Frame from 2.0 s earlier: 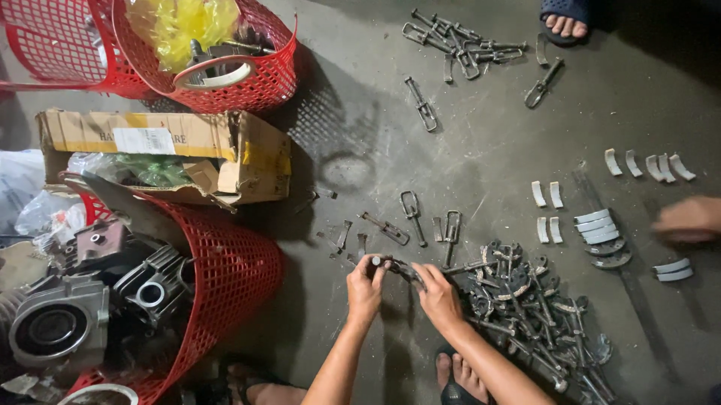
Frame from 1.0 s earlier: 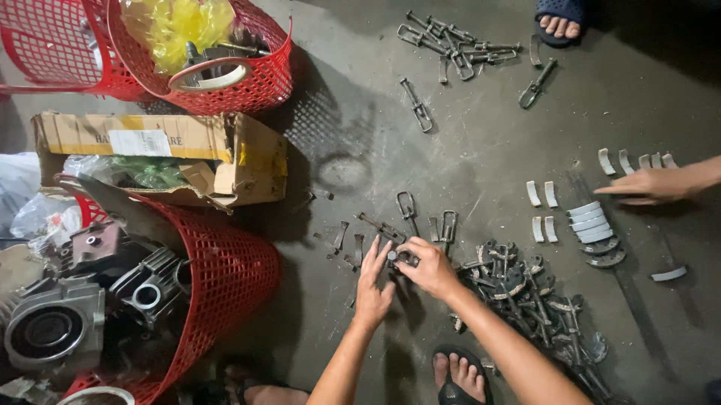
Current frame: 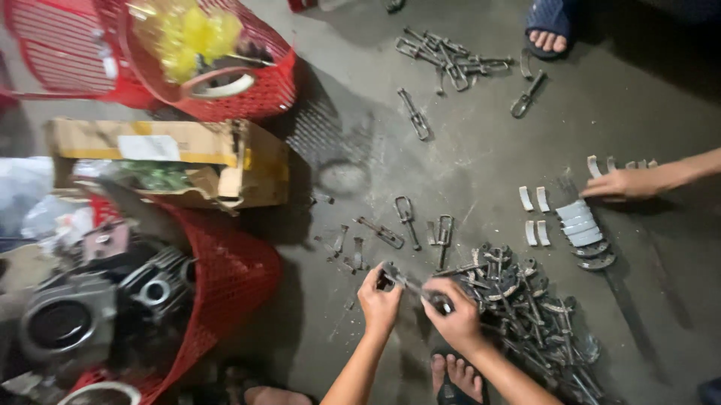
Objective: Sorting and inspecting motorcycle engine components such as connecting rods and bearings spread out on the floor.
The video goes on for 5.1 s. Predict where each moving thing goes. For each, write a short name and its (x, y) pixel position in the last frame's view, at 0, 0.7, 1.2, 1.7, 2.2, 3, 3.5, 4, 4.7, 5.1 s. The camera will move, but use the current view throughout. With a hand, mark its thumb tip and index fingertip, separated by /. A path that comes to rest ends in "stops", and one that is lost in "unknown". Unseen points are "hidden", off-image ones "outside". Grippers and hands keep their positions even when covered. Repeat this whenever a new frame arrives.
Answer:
curved brake shoe with screw clamp: (397, 278) outside outside outside outside outside outside outside outside outside
T-handle socket wrench: (437, 300) (404, 373) outside outside outside outside outside outside outside outside
left hand: (400, 280)/(385, 265) outside outside outside outside outside outside outside outside outside
right hand: (427, 298)/(431, 286) (399, 383)/(390, 376) outside outside outside outside outside outside outside outside

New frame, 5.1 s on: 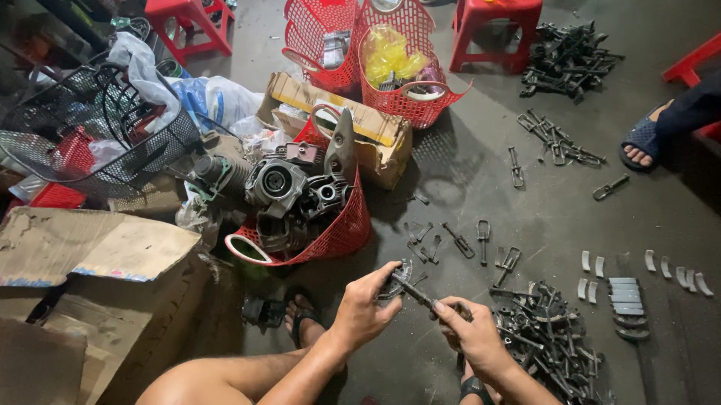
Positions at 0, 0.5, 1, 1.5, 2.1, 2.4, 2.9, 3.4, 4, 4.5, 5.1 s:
curved brake shoe with screw clamp: (401, 280) (402, 284) (399, 291) (406, 310) (404, 305) (402, 307) (399, 302) (401, 298) (404, 304) (401, 308) (397, 300)
T-handle socket wrench: (455, 312) (455, 314) (455, 309) (452, 323) (456, 318) (455, 323) (458, 320) (459, 316) (458, 317) (451, 326) (442, 328)
left hand: (397, 297)/(397, 262) (402, 302)/(403, 267) (403, 305)/(395, 280) (413, 328)/(415, 319) (413, 323)/(406, 302) (414, 322)/(406, 302) (407, 313)/(399, 282) (406, 311)/(398, 276) (407, 311)/(406, 290) (401, 316)/(403, 289) (394, 313)/(403, 278)
right hand: (439, 307)/(434, 314) (441, 311)/(436, 320) (445, 300)/(449, 303) (447, 314)/(456, 309) (451, 305)/(456, 308) (450, 315)/(455, 312) (462, 302)/(458, 311) (466, 300)/(454, 313) (461, 297)/(450, 313) (454, 303)/(444, 322) (444, 308)/(438, 323)

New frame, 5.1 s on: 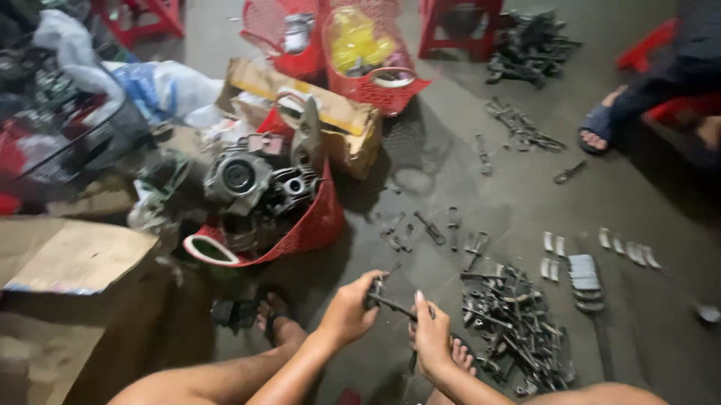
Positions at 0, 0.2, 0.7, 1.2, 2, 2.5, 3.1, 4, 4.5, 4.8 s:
curved brake shoe with screw clamp: (376, 294) (378, 286) (396, 273) (403, 268) (516, 306) hidden hidden hidden hidden hidden
T-handle socket wrench: (421, 318) (428, 309) (446, 303) (453, 300) (540, 309) (574, 316) (640, 327) (629, 341) (517, 292) (488, 290)
metal loop screw clamp: (479, 245) (479, 245) (479, 245) (479, 245) (479, 245) (479, 245) (479, 245) (491, 244) (453, 252) (440, 258)
curved metal brake shoe: (590, 306) (590, 306) (590, 306) (590, 306) (590, 306) (590, 306) (590, 306) (610, 323) (490, 278) (465, 280)
left hand: (374, 307)/(383, 271) (380, 300)/(383, 260) (365, 296)/(356, 234) (367, 307)/(371, 257) (330, 339)/(339, 319) (418, 280)/(425, 270) (459, 274)/(468, 262) (497, 258)/(506, 254) (467, 232)/(467, 234) (452, 240)/(454, 238)
right hand: (423, 299)/(417, 314) (429, 286)/(421, 304) (431, 305)/(431, 297) (443, 299)/(438, 295) (509, 311)/(521, 319) (564, 308)/(571, 315) (644, 335)/(639, 311) (618, 334)/(629, 329) (506, 289)/(515, 285) (479, 289)/(488, 284)

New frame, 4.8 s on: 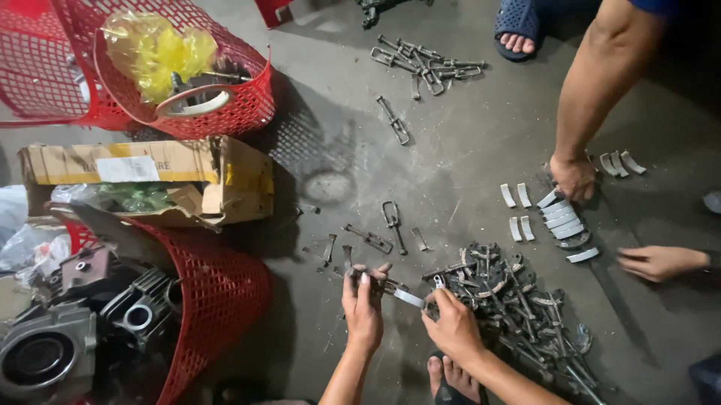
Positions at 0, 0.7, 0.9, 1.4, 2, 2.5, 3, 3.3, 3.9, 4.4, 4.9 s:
T-handle socket wrench: (434, 309) (483, 281) (497, 273) (529, 255) (544, 246) (538, 247) (421, 324) (413, 322) hidden hidden (420, 270)
curved metal brake shoe: (409, 298) (402, 288) (399, 287) (398, 283) (398, 284) (396, 284) (395, 286) (393, 285) (391, 286) stops
curved gray brake lining: (527, 228) (527, 228) (527, 228) (527, 228) (528, 228) (516, 225) (397, 287) hidden hidden hidden hidden
small flared metal strip: (347, 256) (347, 256) (347, 256) (347, 256) (347, 256) (347, 256) (347, 256) (347, 256) (347, 256) (347, 256) (408, 271)
left hand: (365, 276)/(367, 270) (376, 283)/(380, 277) (377, 282)/(381, 277) (374, 280)/(379, 278) (374, 281)/(379, 279) (372, 282)/(377, 278) (370, 283)/(375, 279) (372, 284)/(375, 279) (372, 287)/(375, 281) (371, 288)/(373, 280) (368, 280)/(370, 273)
right hand: (423, 311)/(432, 301) (407, 298)/(414, 286) (412, 294)/(413, 285) (515, 252)/(521, 252) (528, 242)/(542, 236) (520, 245)/(524, 243) (407, 297)/(406, 303) (403, 293)/(403, 300) (412, 250)/(421, 249) (351, 255)/(347, 250) (408, 273)/(415, 269)

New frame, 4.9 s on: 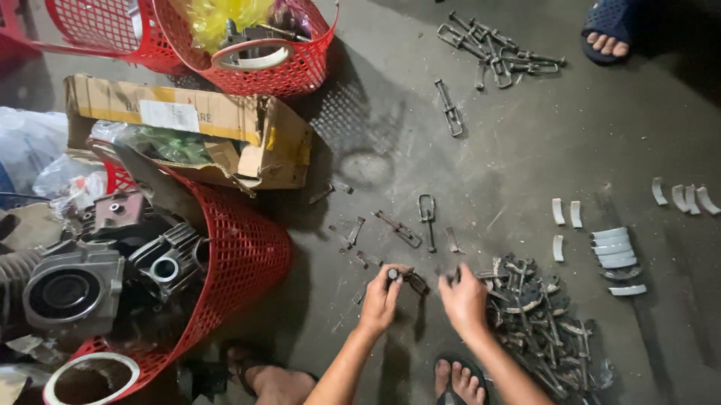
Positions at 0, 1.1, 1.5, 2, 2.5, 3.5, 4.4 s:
T-handle socket wrench: (454, 276) (431, 298) (429, 292) (423, 283) (431, 287) (455, 323) outside
metal loop screw clamp: (404, 276) (410, 275) (412, 273) (408, 272) (415, 280) (411, 344) outside
curved metal brake shoe: (417, 282) (421, 284) (421, 281) (415, 279) (402, 279) (387, 318) outside
small flared metal strip: (440, 273) (418, 281) (418, 278) hidden hidden hidden hidden
left hand: (399, 277)/(402, 270) (410, 275)/(409, 270) (410, 276)/(411, 263) (387, 288)/(401, 249) (419, 287)/(389, 261) (400, 338)/(386, 298) outside
right hand: (440, 276)/(449, 273) (427, 297)/(429, 277) (426, 295)/(429, 277) (411, 283)/(417, 265) (419, 284)/(420, 271) (434, 329)/(436, 323) outside

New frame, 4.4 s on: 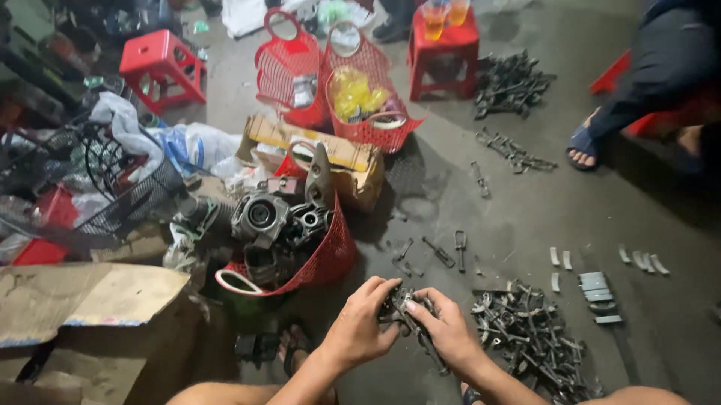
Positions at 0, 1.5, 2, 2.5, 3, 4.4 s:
metal loop screw clamp: (419, 328) (395, 291) stops
curved metal brake shoe: (400, 304) (384, 279) stops
left hand: (396, 322)/(397, 281) (387, 297)/(385, 261) (386, 294)/(384, 258) (387, 294)/(384, 258) (390, 294)/(385, 254) (390, 298)/(387, 265)
right hand: (410, 304)/(408, 304) (412, 318)/(421, 317) (415, 315)/(417, 307) (417, 309)/(427, 309) (419, 311)/(422, 309) (415, 314)/(419, 310)

